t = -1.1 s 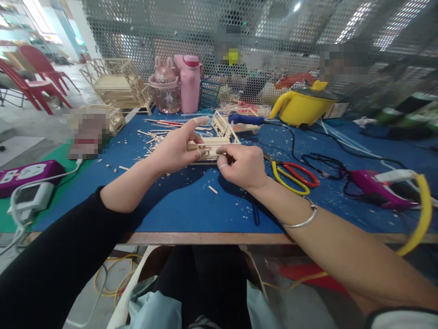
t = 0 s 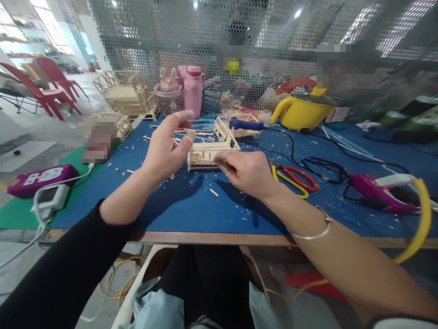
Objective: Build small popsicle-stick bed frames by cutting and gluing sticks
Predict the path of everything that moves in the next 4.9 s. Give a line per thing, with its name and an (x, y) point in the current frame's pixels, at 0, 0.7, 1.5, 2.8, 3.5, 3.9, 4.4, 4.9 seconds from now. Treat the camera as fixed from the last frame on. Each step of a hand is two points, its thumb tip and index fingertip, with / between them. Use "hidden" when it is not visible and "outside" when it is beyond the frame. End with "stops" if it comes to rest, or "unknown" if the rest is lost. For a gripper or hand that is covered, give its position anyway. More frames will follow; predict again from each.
scissors with yellow and red handles: (287, 177) (286, 167) (310, 217) (256, 218) (265, 208) (266, 193) (280, 182) (273, 189)
short wooden stick piece: (218, 172) (235, 198) (229, 189) (228, 191) (231, 188) (236, 196) (232, 190) (237, 194)
left hand: (195, 140)/(200, 122) (235, 199)/(239, 205) (226, 187)/(229, 198) (233, 194)/(240, 203) (232, 192)/(233, 196) (236, 198)/(238, 198) (229, 190)/(234, 193) (236, 194)/(240, 195)
right hand: (218, 164)/(213, 162) (283, 178)/(280, 166) (276, 217)/(269, 187) (254, 215)/(239, 195) (252, 208)/(248, 189) (239, 194)/(243, 178) (249, 185)/(250, 168) (241, 193)/(243, 174)

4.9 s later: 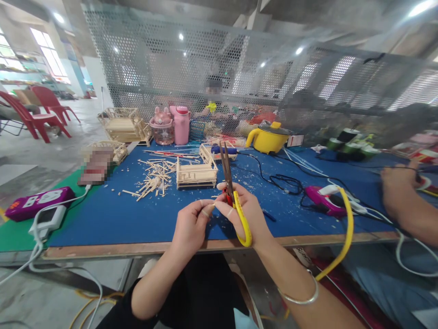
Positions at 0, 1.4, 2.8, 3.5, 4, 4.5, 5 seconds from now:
scissors with yellow and red handles: (235, 197) (226, 222) (228, 222) (241, 213) (229, 222) (231, 221) (255, 195)
left hand: (213, 204)/(218, 205) (206, 205)/(211, 207) (207, 205)/(212, 211) (210, 206)/(214, 211) (207, 209)/(211, 206) (210, 209)/(215, 212) (206, 201)/(208, 213)
right hand: (215, 202)/(217, 188) (211, 236)/(214, 204) (216, 226)/(217, 213) (232, 216)/(224, 209) (214, 228)/(219, 207) (220, 222)/(222, 211) (254, 192)/(253, 183)

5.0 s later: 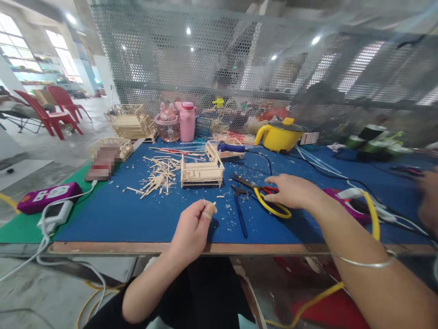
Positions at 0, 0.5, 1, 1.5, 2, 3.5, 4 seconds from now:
short wooden stick piece: (214, 205) (198, 179) stops
left hand: (211, 202)/(213, 215) (198, 180)/(191, 193) (188, 155)/(199, 156) (193, 176)/(202, 153) (192, 173)/(201, 151) (192, 176)/(202, 157) (192, 175)/(201, 156)
right hand: (263, 194)/(262, 183) (201, 178)/(201, 182) (198, 174)/(201, 179) (200, 175)/(198, 177) (207, 179)/(205, 178) (198, 174)/(198, 176) (199, 174)/(197, 175)

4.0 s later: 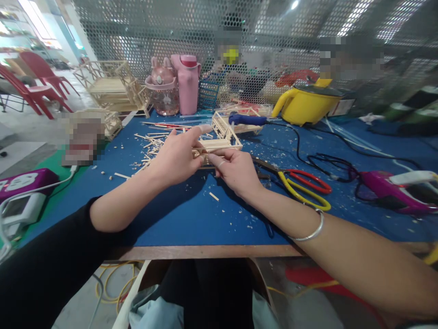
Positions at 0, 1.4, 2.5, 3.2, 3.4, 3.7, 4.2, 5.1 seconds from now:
left hand: (198, 156)/(210, 130) (197, 158)/(211, 129) (193, 159)/(212, 131) (195, 157)/(209, 129) (196, 158)/(209, 129) (197, 158)/(210, 130) (197, 158)/(208, 126) (167, 127)/(180, 102)
right hand: (208, 155)/(204, 157) (204, 156)/(205, 159) (209, 160)/(204, 156) (222, 166)/(215, 164) (221, 162)/(216, 159) (220, 157)/(215, 154) (213, 158)/(198, 121) (207, 158)/(195, 113)

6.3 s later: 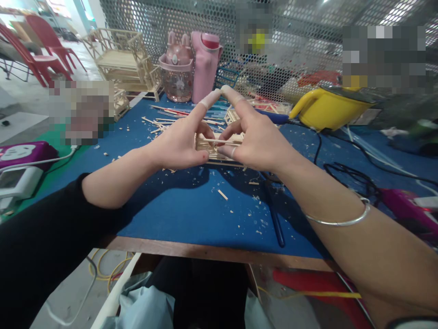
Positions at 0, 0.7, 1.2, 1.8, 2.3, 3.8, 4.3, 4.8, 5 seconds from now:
scissors with yellow and red handles: (311, 190) (311, 190) (311, 190) (311, 190) (311, 190) (311, 190) (304, 187) (350, 187) (305, 204)
short wooden stick piece: hidden hidden (218, 144) (237, 158) (247, 206) (253, 198) (241, 199) (236, 204) (228, 193)
left hand: (208, 153)/(226, 94) (213, 153)/(226, 97) (217, 149)/(239, 95) (239, 161)/(228, 100) (248, 207)/(226, 161) (252, 203)/(246, 193) (249, 202)/(230, 202) (248, 201)/(232, 191) (231, 190)/(223, 180)
right hand: (219, 150)/(220, 88) (218, 147)/(223, 90) (218, 146)/(218, 90) (244, 171)/(231, 154) (252, 214)/(240, 210) (260, 207)/(261, 196) (317, 198)/(305, 182) (320, 196)/(319, 172) (288, 212)/(288, 183)

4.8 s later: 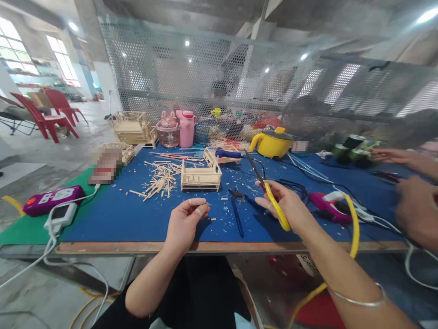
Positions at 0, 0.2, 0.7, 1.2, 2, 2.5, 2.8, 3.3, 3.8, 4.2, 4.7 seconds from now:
scissors with yellow and red handles: (268, 191) (245, 203) (249, 202) (234, 218) (226, 220) (225, 222) (233, 200) (230, 202) (229, 198) (232, 198) (229, 221)
short wooden stick piece: (206, 207) (202, 202) (212, 212) (206, 201) (203, 208) (204, 209) (208, 204) (211, 207) (212, 202) (214, 201) (210, 197)
left hand: (209, 202)/(205, 201) (202, 198)/(200, 195) (210, 210)/(210, 219) (211, 199)/(208, 206) (205, 205)/(208, 208) (207, 207)/(209, 212) (209, 204)/(211, 208) (212, 208)/(215, 208) (216, 203)/(214, 209) (220, 201)/(217, 208) (215, 197)/(211, 198)
right hand: (253, 198)/(256, 185) (236, 209)/(237, 193) (236, 209)/(240, 195) (221, 226)/(228, 205) (214, 230)/(221, 200) (215, 227)/(222, 206) (214, 203)/(219, 196) (212, 205)/(219, 194) (216, 199)/(220, 187) (215, 197)/(222, 187) (212, 227)/(222, 203)

